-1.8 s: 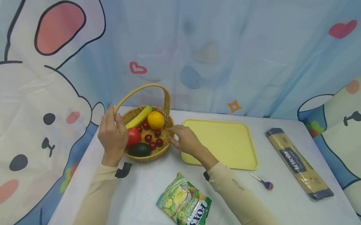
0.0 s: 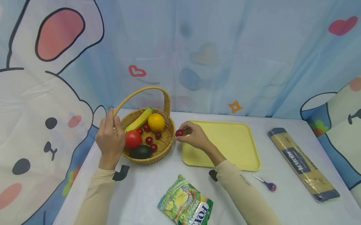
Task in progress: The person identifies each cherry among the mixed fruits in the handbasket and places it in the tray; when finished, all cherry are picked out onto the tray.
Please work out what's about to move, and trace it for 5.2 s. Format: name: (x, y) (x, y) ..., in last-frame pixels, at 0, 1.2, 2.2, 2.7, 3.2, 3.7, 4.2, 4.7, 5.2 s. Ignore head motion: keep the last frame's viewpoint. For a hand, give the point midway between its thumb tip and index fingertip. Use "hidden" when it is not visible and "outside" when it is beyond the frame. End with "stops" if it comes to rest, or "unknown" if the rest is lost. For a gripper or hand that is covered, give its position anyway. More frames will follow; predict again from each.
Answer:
red cherry: (179, 133) hidden (199, 139) stops
red cherry: (154, 148) (154, 148) hidden hidden (154, 136) (175, 130) (202, 134) (210, 140) (211, 140)
right hand: (188, 135) (191, 129) (162, 147) (160, 142) (163, 136) (184, 131) (210, 133) (218, 138) (204, 128)

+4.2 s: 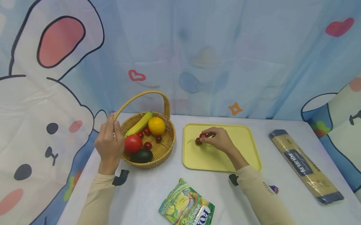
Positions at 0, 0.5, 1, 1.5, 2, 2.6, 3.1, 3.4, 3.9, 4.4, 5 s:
red cherry: (202, 136) (211, 142) stops
red cherry: (148, 146) (148, 146) (148, 146) (148, 146) (148, 146) (148, 146) (148, 146) (148, 147) (147, 145) (154, 138) (196, 131)
right hand: (210, 136) (219, 141) (205, 131) (168, 132) (165, 140) (165, 141) (159, 144) (158, 147) (157, 146) (164, 138) (204, 132)

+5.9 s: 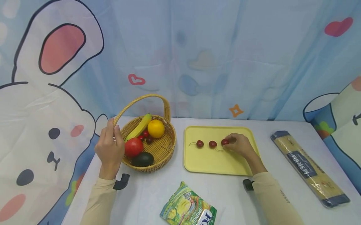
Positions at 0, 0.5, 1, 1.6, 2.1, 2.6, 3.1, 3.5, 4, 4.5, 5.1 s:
dark red cherry: (149, 141) (149, 141) (148, 141) (148, 141) (148, 140) (146, 139) (147, 137) (163, 135) (186, 145) (197, 153) (201, 157)
right hand: (232, 142) (188, 131) (157, 139) (158, 142) (158, 141) (155, 141) (158, 137) (172, 134) (196, 145) (205, 152) (197, 143)

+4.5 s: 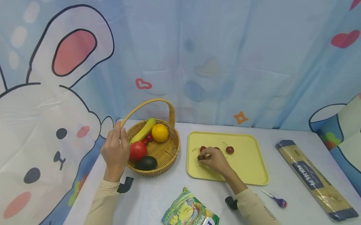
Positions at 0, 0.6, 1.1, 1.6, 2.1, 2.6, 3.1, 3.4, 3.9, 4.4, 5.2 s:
bright red cherry: (149, 138) (149, 138) (149, 138) (149, 140) (148, 141) (149, 143) (158, 143) (172, 145) (169, 145) stops
right hand: (209, 158) (201, 148) (158, 140) (156, 141) (159, 141) (158, 144) (166, 143) (180, 144) (194, 144) (177, 148) (176, 143)

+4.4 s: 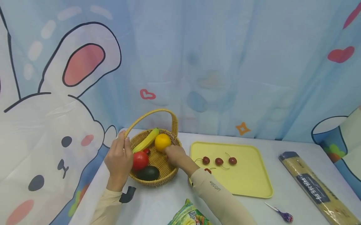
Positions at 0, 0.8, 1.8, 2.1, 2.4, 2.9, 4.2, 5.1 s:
bright red cherry: (171, 153) (170, 153) (220, 171) (221, 172) stops
right hand: (179, 157) (179, 152) (225, 169) (226, 170) (217, 158) (169, 143) (156, 152) (160, 150)

